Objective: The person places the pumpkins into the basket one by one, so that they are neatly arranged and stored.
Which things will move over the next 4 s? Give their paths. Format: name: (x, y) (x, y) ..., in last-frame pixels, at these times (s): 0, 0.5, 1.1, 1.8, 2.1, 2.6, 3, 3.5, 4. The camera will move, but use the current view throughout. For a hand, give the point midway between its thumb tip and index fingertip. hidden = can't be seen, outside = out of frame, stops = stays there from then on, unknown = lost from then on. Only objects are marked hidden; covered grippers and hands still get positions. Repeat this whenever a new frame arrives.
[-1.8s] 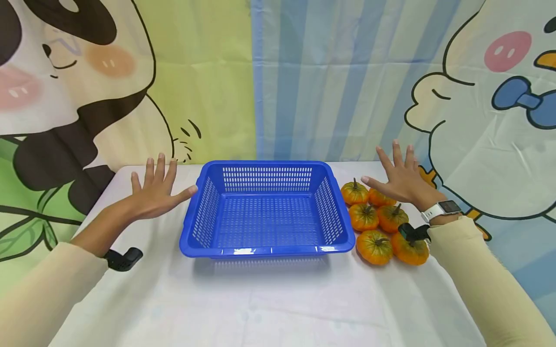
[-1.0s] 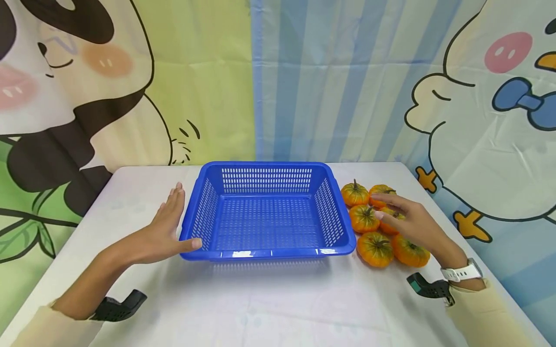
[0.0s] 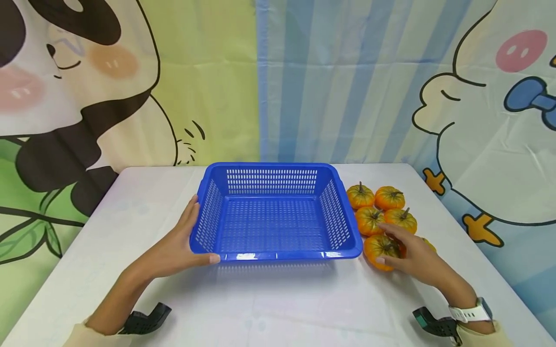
small orange pumpkin: (381, 252) (381, 253) (377, 253) (385, 229) (376, 218) (357, 212) (338, 205) (316, 195) (296, 187)
right hand: (377, 245) (375, 251) (372, 254) (381, 228) (377, 218) (353, 211) (335, 205) (311, 195) (291, 188)

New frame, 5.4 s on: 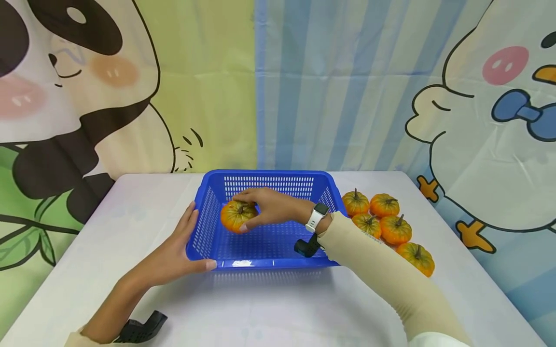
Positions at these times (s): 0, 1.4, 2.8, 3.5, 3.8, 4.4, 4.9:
small orange pumpkin: (239, 216) (228, 246) stops
right hand: (232, 215) (221, 245) (214, 240) (229, 222) (242, 213) (270, 200) (295, 207)

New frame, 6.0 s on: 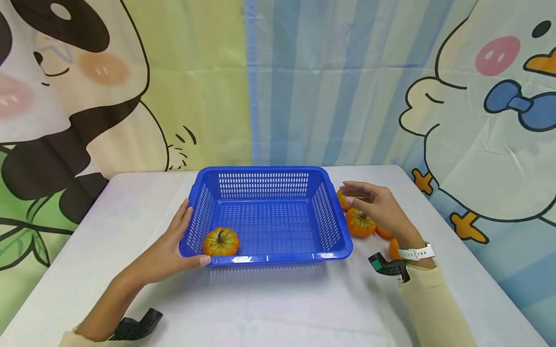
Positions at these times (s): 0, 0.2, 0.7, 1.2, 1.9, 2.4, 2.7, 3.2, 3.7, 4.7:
small orange pumpkin: (361, 222) (361, 222) (361, 222) (361, 222) (356, 227) (356, 228) (356, 228) (355, 226) (358, 210) (356, 197)
right hand: (343, 192) (350, 191) (363, 197) (363, 207) (355, 216) (353, 218) (352, 218) (354, 216) (361, 201) (360, 188)

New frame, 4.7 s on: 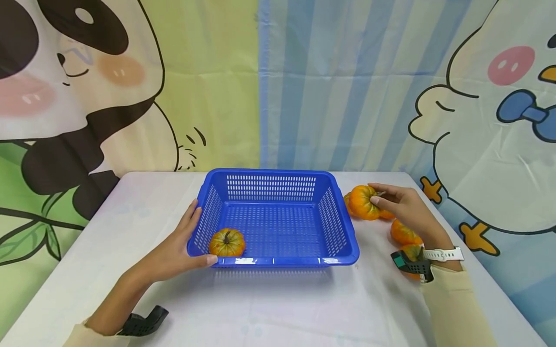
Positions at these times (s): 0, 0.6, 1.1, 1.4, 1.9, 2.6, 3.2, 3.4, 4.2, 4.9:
small orange pumpkin: (366, 202) (353, 193) (337, 195) (329, 196) (313, 194) (291, 193) (277, 209) (275, 212) (263, 230) (262, 235)
right hand: (368, 193) (355, 185) (339, 186) (329, 187) (310, 186) (287, 184) (270, 200) (267, 205) (254, 223) (254, 227)

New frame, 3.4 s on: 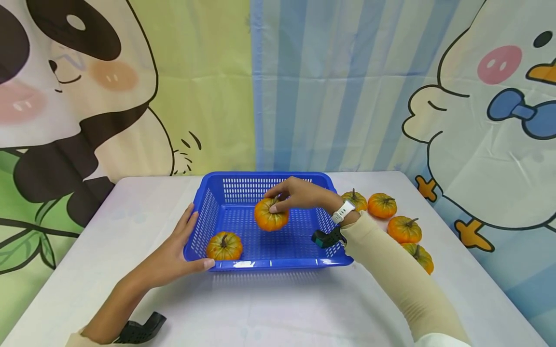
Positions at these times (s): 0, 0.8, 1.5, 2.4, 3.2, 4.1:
small orange pumpkin: (272, 214) (261, 232) (260, 237) (260, 248) stops
right hand: (264, 207) (252, 225) (251, 230) (255, 238) (257, 226) (275, 205)

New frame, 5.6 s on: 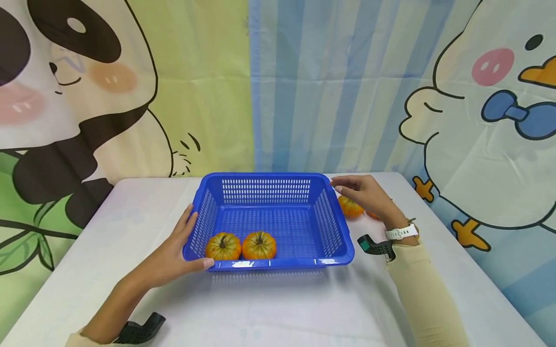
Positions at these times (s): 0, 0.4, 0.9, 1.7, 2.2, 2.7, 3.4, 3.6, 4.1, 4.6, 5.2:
small orange pumpkin: (351, 206) (351, 206) (351, 206) (351, 206) (348, 207) (348, 207) (349, 206) (349, 204) (350, 197) (350, 194) (349, 190)
right hand: (333, 186) (352, 177) (360, 179) (353, 192) (350, 197) (351, 198) (352, 196) (352, 194) (354, 186) (353, 183) (353, 178)

